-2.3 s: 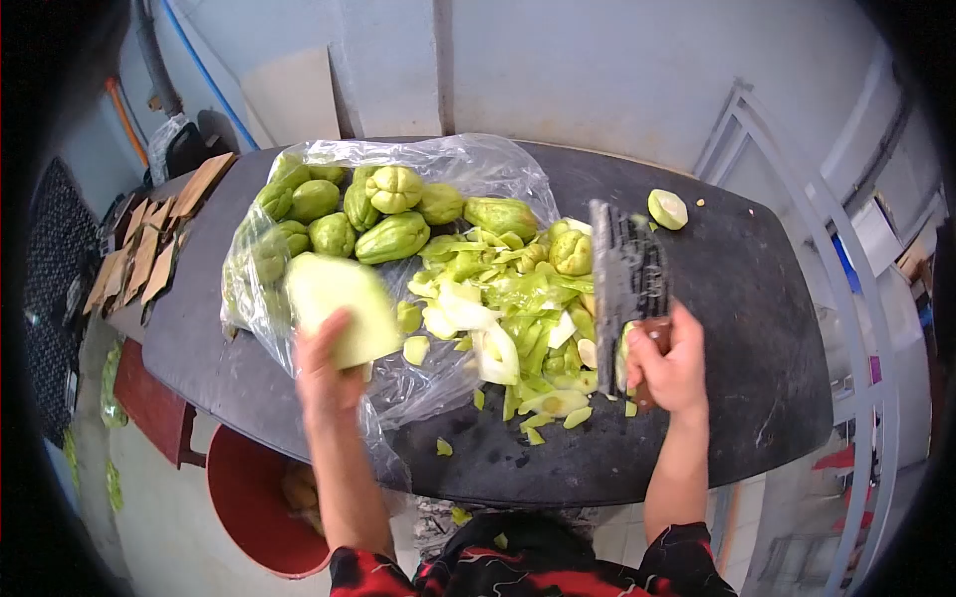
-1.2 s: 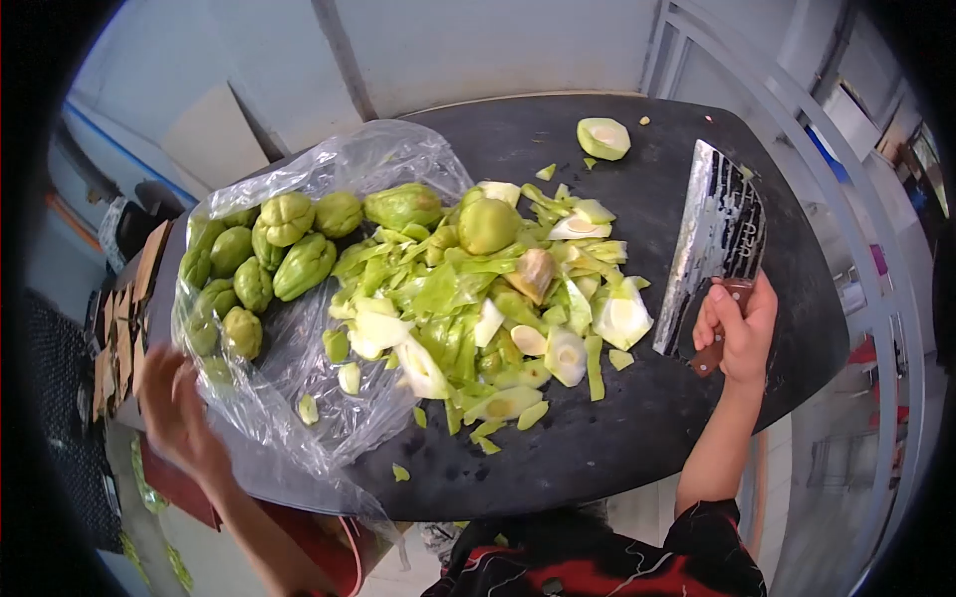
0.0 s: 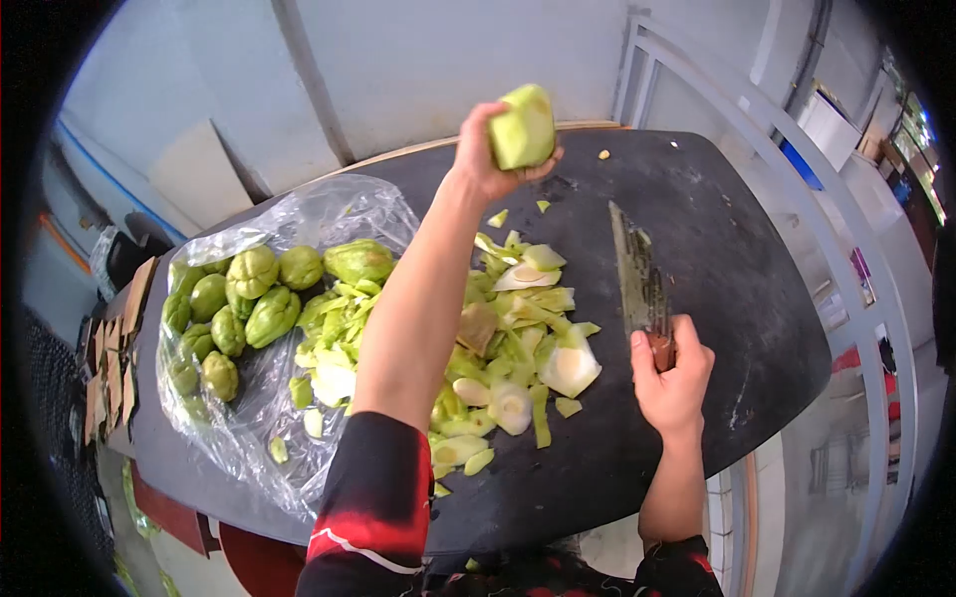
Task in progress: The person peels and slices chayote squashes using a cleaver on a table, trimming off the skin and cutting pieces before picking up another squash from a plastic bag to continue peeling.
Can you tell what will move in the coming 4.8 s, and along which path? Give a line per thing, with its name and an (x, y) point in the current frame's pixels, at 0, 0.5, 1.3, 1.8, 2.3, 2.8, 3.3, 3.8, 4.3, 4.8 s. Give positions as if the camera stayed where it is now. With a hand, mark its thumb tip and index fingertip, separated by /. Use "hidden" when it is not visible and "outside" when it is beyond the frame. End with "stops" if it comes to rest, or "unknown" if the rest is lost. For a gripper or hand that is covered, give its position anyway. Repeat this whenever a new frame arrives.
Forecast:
cleaver with dark blade and wooden handle: (642, 284) (544, 326) (382, 393) (385, 391) (384, 390) (385, 392) (383, 391) (380, 388) (365, 385) (368, 375)
peeled chayote half: (521, 128) (316, 286) (276, 383) (304, 393) (320, 392) (328, 398) (334, 400) (336, 398) (327, 400) (309, 394)
left hand: (517, 110)/(545, 125) (261, 264)/(329, 246) (236, 378)/(279, 322) (268, 399)/(310, 337) (281, 405)/(324, 347) (292, 405)/(331, 362) (302, 405)/(338, 366) (301, 399)/(340, 361) (290, 395)/(330, 357) (262, 392)/(311, 335)
right hand: (639, 334)/(654, 338) (556, 361)/(561, 367) (397, 407)/(417, 418) (397, 411)/(421, 430) (394, 410)/(419, 431) (392, 410)/(419, 432) (393, 407)/(419, 429) (390, 400)/(414, 427) (375, 397)/(397, 420) (382, 386)/(399, 393)

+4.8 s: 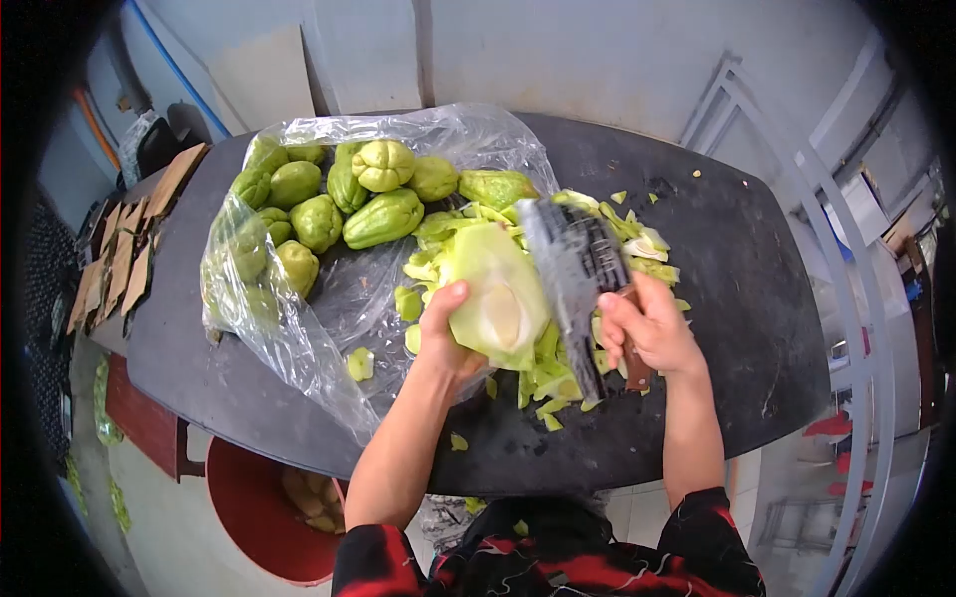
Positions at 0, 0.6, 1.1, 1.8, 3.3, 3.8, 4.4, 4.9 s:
cleaver with dark blade and wooden handle: (580, 284) (480, 350) (481, 341) (478, 324) (583, 267) (564, 303) stops
peeled chayote half: (494, 294) (436, 266) (469, 272) (499, 280) (487, 285) (475, 292) (479, 296) (489, 301)
left hand: (456, 277)/(494, 237) (454, 266)/(402, 209) (497, 317)/(437, 218) (491, 348)/(461, 228) (485, 316)/(481, 225) (442, 306)/(481, 231) (448, 315)/(484, 232) (467, 322)/(493, 240)
right hand: (602, 295)/(604, 307) (536, 387)/(536, 371) (535, 377)/(536, 362) (525, 366)/(529, 350) (601, 299)/(600, 293) (590, 322)/(581, 310) (592, 326)/(595, 327) (581, 331)/(583, 326)

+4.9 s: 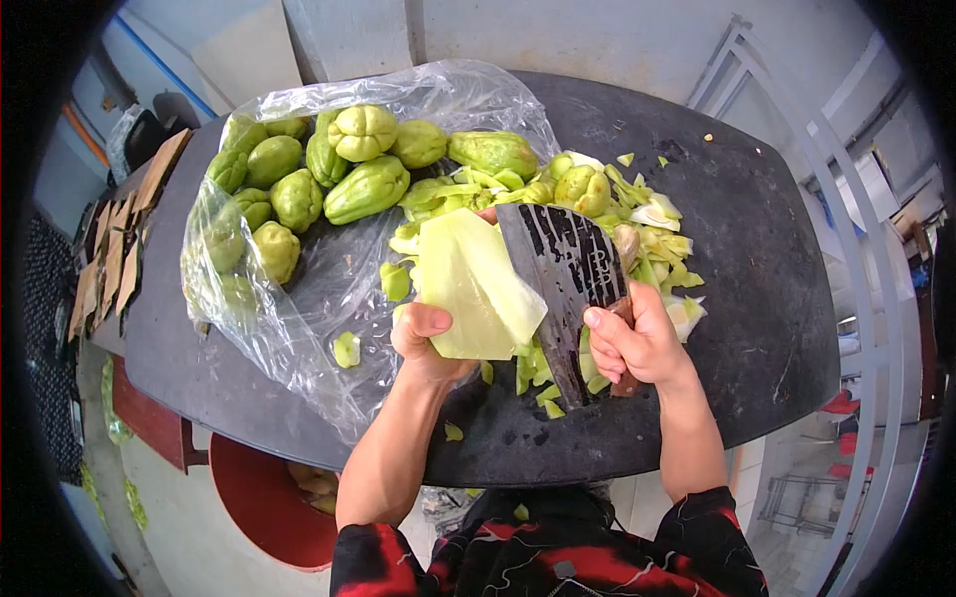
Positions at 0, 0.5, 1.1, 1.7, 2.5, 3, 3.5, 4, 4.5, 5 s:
cleaver with dark blade and wooden handle: (568, 288) (567, 283) (573, 283) (587, 255) (582, 242) (518, 311) (476, 330) (508, 324) (530, 296) (490, 333)
peeled chayote half: (475, 287) (472, 286) (491, 303) (520, 319) (517, 287) (470, 278) (420, 267) (343, 275) (390, 276) (401, 272)
left hand: (446, 316)/(480, 212) (441, 315)/(482, 210) (457, 344)/(485, 246) (497, 351)/(533, 283) (545, 322)/(507, 230) (415, 282)/(428, 212) (370, 316)/(375, 219) (275, 322)/(284, 224) (317, 301)/(342, 209) (329, 288)/(358, 209)
right hand: (586, 317)/(587, 310) (582, 317)/(586, 315) (590, 320)/(593, 323) (598, 305)/(589, 293) (586, 308)/(582, 294) (547, 351)/(567, 343) (531, 380)/(538, 372) (556, 374)/(565, 366) (565, 349)/(575, 344) (544, 383)/(556, 373)

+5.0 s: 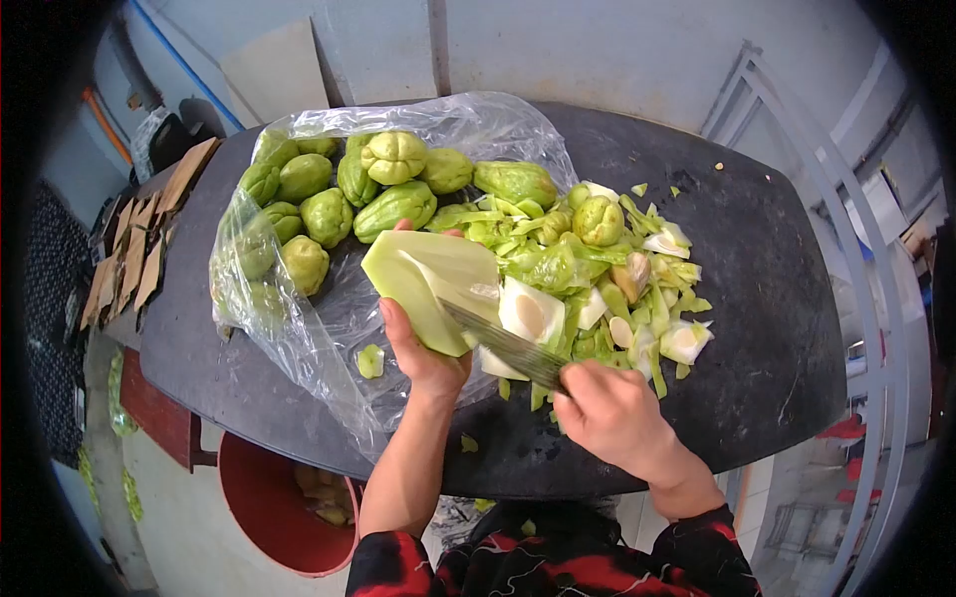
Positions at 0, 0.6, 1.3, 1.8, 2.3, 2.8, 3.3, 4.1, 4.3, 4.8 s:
cleaver with dark blade and wooden handle: (511, 348) (560, 338) (555, 372) (593, 296) (612, 263) (645, 241) (557, 349) (558, 366) (561, 372) (514, 343)
peeled chayote half: (433, 288) (466, 316) (426, 297) (433, 283) (548, 325) (547, 331) (457, 305) (449, 300) (431, 293) (429, 294)
left hand: (370, 298)/(395, 229) (411, 316)/(481, 245) (341, 292)/(429, 216) (358, 269)/(423, 213) (498, 306)/(553, 261) (506, 289)/(574, 275) (395, 287)/(485, 237) (381, 280)/(463, 228) (356, 272)/(437, 219) (372, 305)/(393, 227)
right hand: (558, 395)/(570, 386) (589, 374)/(587, 367) (584, 394)/(582, 380) (590, 355)/(616, 345) (573, 330)/(623, 313) (635, 292)/(653, 290) (588, 373)/(587, 372) (590, 389)/(587, 378) (591, 393)/(588, 380) (557, 395)/(577, 392)

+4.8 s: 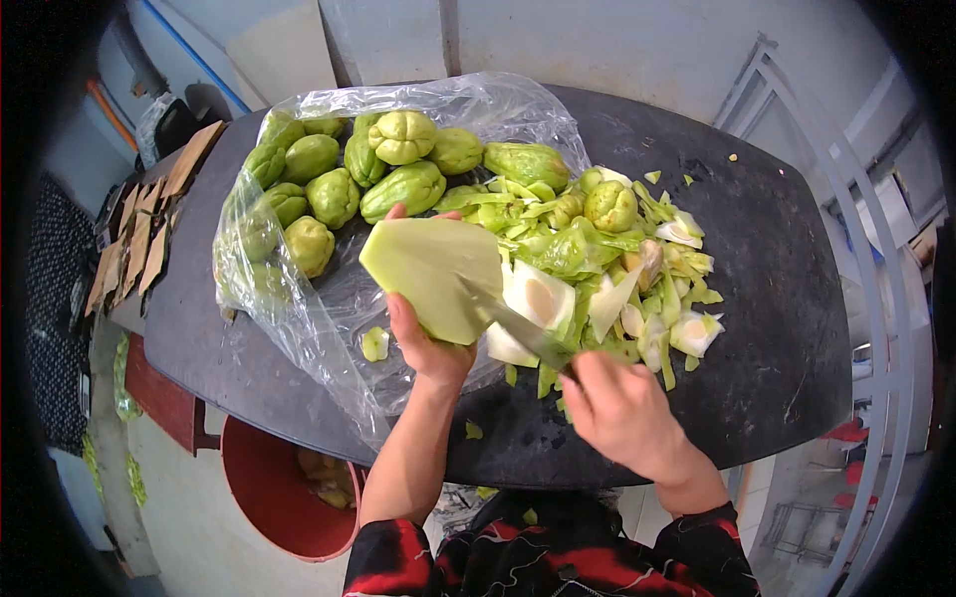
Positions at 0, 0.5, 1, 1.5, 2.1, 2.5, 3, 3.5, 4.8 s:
cleaver with dark blade and wooden handle: (523, 328) (528, 335) (526, 335) (575, 308) (535, 344) (548, 338) (560, 338) (550, 364) (623, 290)
peeled chayote half: (436, 276) (414, 282) (412, 276) (418, 276) (429, 281) (430, 285) (438, 285) (427, 284) (237, 357)
left hand: (375, 287)/(400, 207) (365, 321)/(358, 224) (344, 302)/(365, 213) (344, 290)/(386, 203) (347, 290)/(408, 199) (347, 298)/(408, 198) (354, 298)/(417, 202) (347, 300)/(400, 202) (178, 394)/(202, 298)
right hand: (566, 383)/(586, 382) (576, 385)/(582, 376) (570, 386)/(582, 379) (604, 354)/(624, 358) (574, 379)/(595, 381) (578, 376)/(601, 375) (592, 370)/(608, 367) (585, 390)/(598, 384) (655, 333)/(670, 332)

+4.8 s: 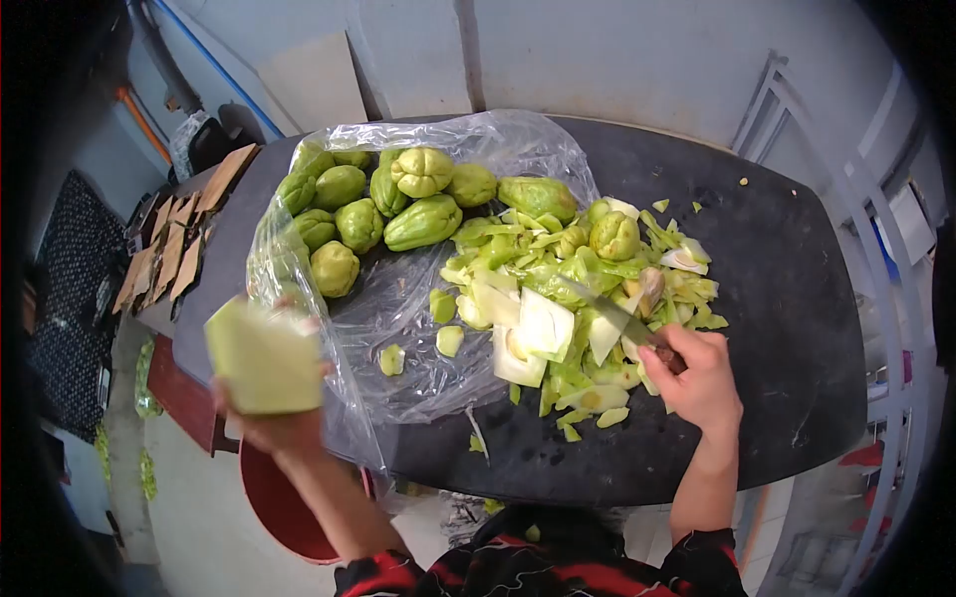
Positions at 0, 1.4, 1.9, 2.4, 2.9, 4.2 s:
cleaver with dark blade and wooden handle: (612, 313) (630, 311) (624, 314) (630, 307) (588, 319) (600, 303)
whole green chayote: (387, 187) (387, 187) (389, 184) (387, 163) (466, 284) (513, 330)
left hand: (211, 381)/(239, 305) (365, 218)/(353, 177) (407, 202)/(395, 150) (376, 177)/(375, 138) (447, 284)/(479, 239) (497, 347)/(509, 277)
right hand: (642, 354)/(658, 353) (659, 346)/(680, 350) (651, 351)/(671, 351) (654, 346)/(672, 345) (629, 363)/(629, 347) (632, 332)/(631, 322)

